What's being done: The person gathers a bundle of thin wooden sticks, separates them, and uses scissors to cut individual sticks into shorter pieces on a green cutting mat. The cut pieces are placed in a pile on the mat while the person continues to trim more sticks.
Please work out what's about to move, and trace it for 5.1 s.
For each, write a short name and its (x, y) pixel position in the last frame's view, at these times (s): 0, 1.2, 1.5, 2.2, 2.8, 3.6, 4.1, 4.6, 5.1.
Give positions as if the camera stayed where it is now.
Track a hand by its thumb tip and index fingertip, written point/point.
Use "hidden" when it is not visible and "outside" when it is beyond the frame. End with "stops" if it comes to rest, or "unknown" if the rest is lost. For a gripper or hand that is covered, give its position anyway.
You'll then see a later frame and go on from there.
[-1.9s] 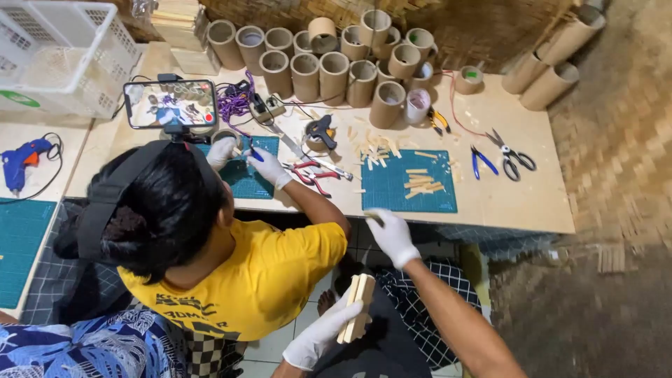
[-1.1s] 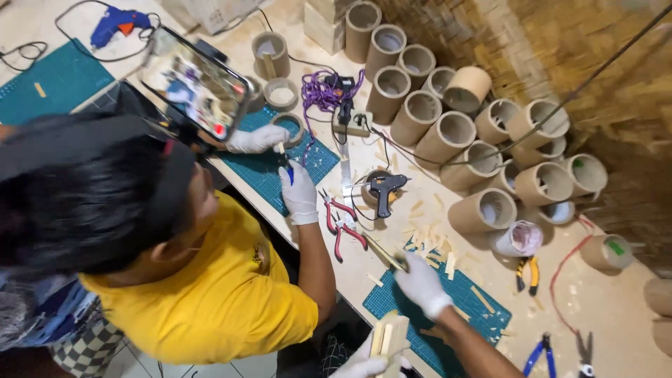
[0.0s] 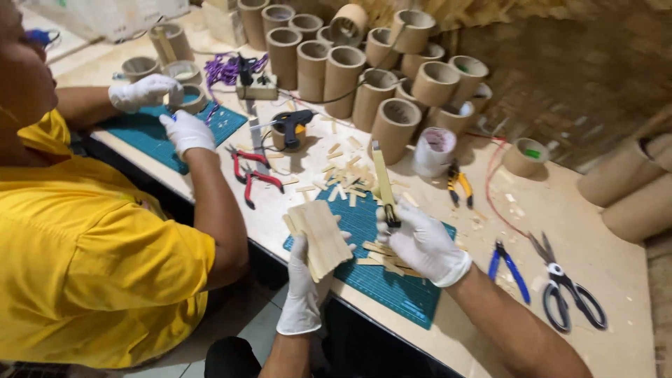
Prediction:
yellow utility knife: (384, 187) (416, 204) (433, 208) (397, 267) (382, 277) (374, 268) (362, 269) (381, 239) (402, 237)
bundle of wooden sticks: (319, 237) (324, 231) (340, 199) (315, 214) (317, 223) (327, 228) (325, 231) (345, 230) (357, 226)
bundle of wooden sticks: (297, 233) (305, 216) hidden hidden hidden hidden hidden (308, 214) (316, 214)
left hand: (300, 230)/(325, 214) (313, 221)/(327, 209) (364, 218)/(314, 181) (278, 206)/(325, 176) (277, 220)/(313, 180) (283, 222)/(331, 188) (286, 226)/(332, 193) (361, 217)/(341, 208) (373, 217)/(343, 204)
right hand: (392, 206)/(380, 196) (425, 208)/(413, 211) (438, 223)/(431, 211) (404, 286)/(402, 257) (389, 299)/(389, 271) (390, 291)/(389, 267) (377, 291)/(376, 266) (394, 263)/(391, 242) (423, 255)/(416, 238)

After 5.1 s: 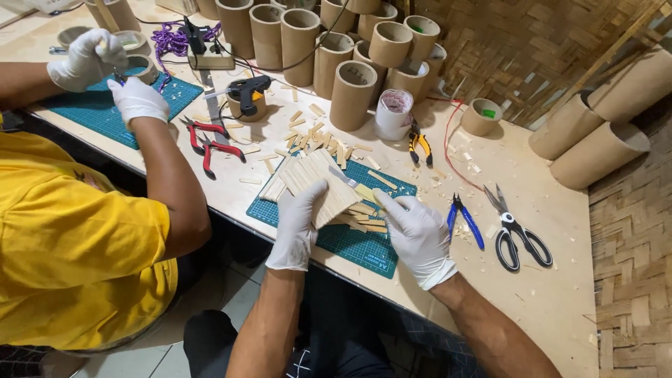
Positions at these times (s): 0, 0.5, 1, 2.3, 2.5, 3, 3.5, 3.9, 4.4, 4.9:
yellow utility knife: (364, 192) (370, 195) (396, 176) (418, 175) (425, 174) (444, 166) (394, 205) (388, 191) (439, 100) (440, 124)
bundle of wooden sticks: (323, 189) (323, 189) (328, 191) (370, 197) (373, 209) (366, 201) (367, 203) (363, 200) (368, 203) (366, 196)
left hand: (335, 174)/(307, 167) (352, 193)/(317, 173) (349, 182)/(323, 172) (385, 194)/(377, 182) (384, 166)/(386, 160) (356, 89)/(363, 97) (358, 210)/(364, 191) (359, 214)/(362, 191) (364, 218)/(361, 202) (347, 213)/(346, 195)
right hand: (385, 208)/(377, 191) (393, 209)/(382, 194) (405, 190)/(401, 183) (422, 192)/(422, 183) (428, 191)/(427, 181) (448, 183)/(448, 173) (364, 221)/(381, 188) (373, 203)/(373, 197) (415, 120)/(418, 125) (425, 133)/(426, 140)

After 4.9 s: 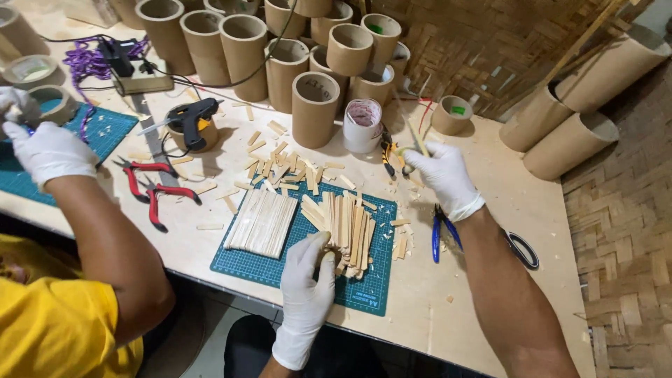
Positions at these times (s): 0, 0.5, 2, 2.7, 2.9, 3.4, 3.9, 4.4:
yellow utility knife: (418, 141) (376, 139) (271, 365) (276, 360) (276, 360) (283, 363) stops
bundle of wooden sticks: (346, 229) (335, 224) (334, 225) (361, 226) (361, 228) (356, 224) (368, 218) (347, 210)
left hand: (328, 255)/(326, 235) (315, 257)/(317, 242) (293, 370)/(313, 357) (296, 363)/(312, 350) (295, 365)/(312, 351) (302, 368)/(319, 358) stops
right hand: (402, 151)/(405, 158) (375, 159)/(379, 137) (315, 229)/(358, 197) (354, 234)/(361, 206) (364, 242)/(363, 211) (357, 246)/(363, 226) (362, 235)/(363, 213) (352, 226)/(357, 219)

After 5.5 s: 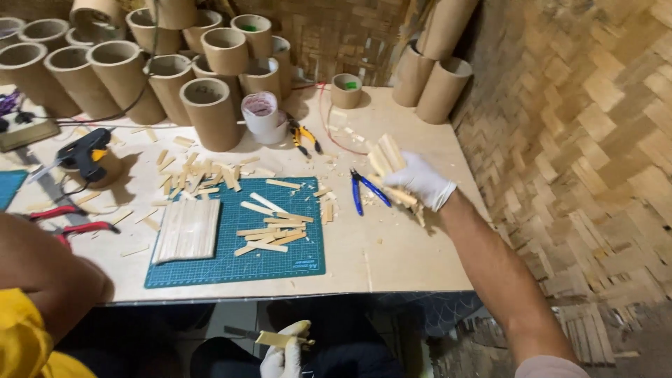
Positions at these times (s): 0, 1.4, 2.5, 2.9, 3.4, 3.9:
yellow utility knife: (274, 339) (276, 337) (260, 352) (263, 350) (270, 351) (289, 313)
single wooden stick: (269, 204) (269, 204) (256, 202) (258, 203) (322, 189) (384, 176)
left hand: (292, 336)/(304, 324) (294, 336)/(304, 324) (277, 350)/(288, 335) (282, 348)/(292, 335) (287, 350)/(297, 338) (300, 329)/(318, 326)
right hand: (381, 183)/(378, 166) (379, 169)/(401, 143) (266, 205)/(268, 211) (246, 193)/(240, 192) (312, 160)/(310, 152) (377, 159)/(380, 154)

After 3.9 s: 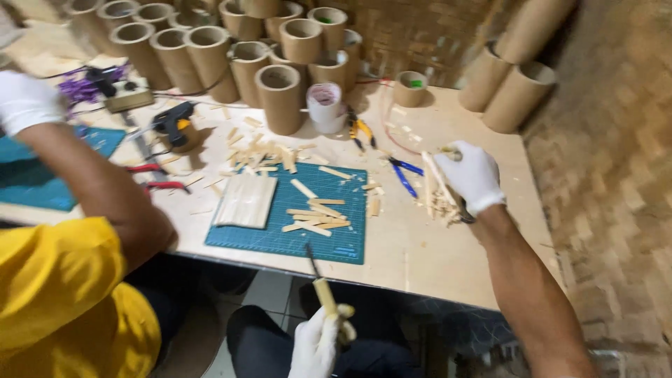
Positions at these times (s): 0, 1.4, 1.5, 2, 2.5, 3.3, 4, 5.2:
yellow utility knife: (324, 294) (408, 173) (408, 172) (381, 180) (359, 216) (312, 245) (314, 248) (333, 237)
bundle of wooden sticks: (247, 201) (247, 201) (247, 201) (251, 187) (252, 202) (262, 218) (275, 220) (284, 206)
left hand: (333, 311)/(350, 312) (329, 212)/(322, 200) (293, 204)/(269, 189) (274, 198)/(232, 178) (208, 203)/(255, 169) (213, 236)/(260, 179) (277, 233)/(266, 187) (314, 226)/(260, 176)
right hand: (434, 160)/(438, 155) (412, 169)/(401, 170) (410, 168)/(401, 169) (386, 186)/(382, 171) (364, 227)/(355, 208) (324, 262)/(319, 241) (329, 261)/(319, 241) (348, 253)/(339, 227)

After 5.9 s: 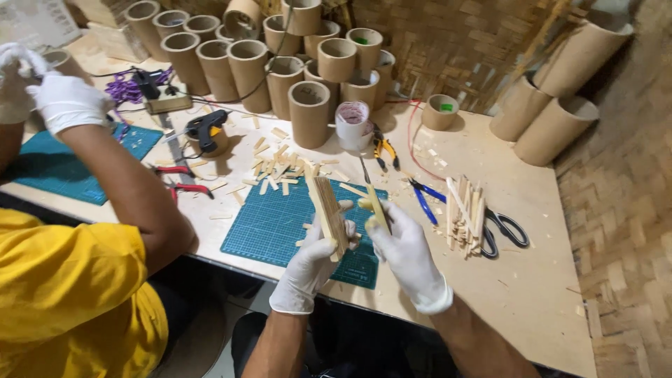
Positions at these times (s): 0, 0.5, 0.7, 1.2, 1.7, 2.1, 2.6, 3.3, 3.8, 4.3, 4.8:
yellow utility knife: (376, 205) (413, 198) (421, 194) (471, 177) (572, 173) (551, 166) (557, 164) (476, 183) (451, 179) (437, 187) (426, 196)
bundle of wooden sticks: (327, 212) (371, 209) (376, 218) (393, 226) (426, 204) (460, 200) (454, 199) stops
left hand: (339, 244)/(343, 195) (402, 243)/(384, 174) (392, 249)/(399, 197) (407, 250)/(433, 217) (484, 235)/(429, 178) (488, 225)/(453, 172) (494, 218)/(464, 173) (356, 197)/(357, 187) (270, 126)/(275, 122) (248, 94)/(262, 63) (308, 191)/(306, 173)
right hand: (370, 223)/(366, 204) (376, 223)/(382, 191) (397, 211)/(401, 198) (447, 184)/(450, 179) (550, 179)/(555, 173) (528, 176)/(533, 172) (530, 172)/(534, 162) (472, 199)/(456, 194) (444, 189)/(439, 201) (438, 195)/(435, 199) (437, 202)/(424, 190)

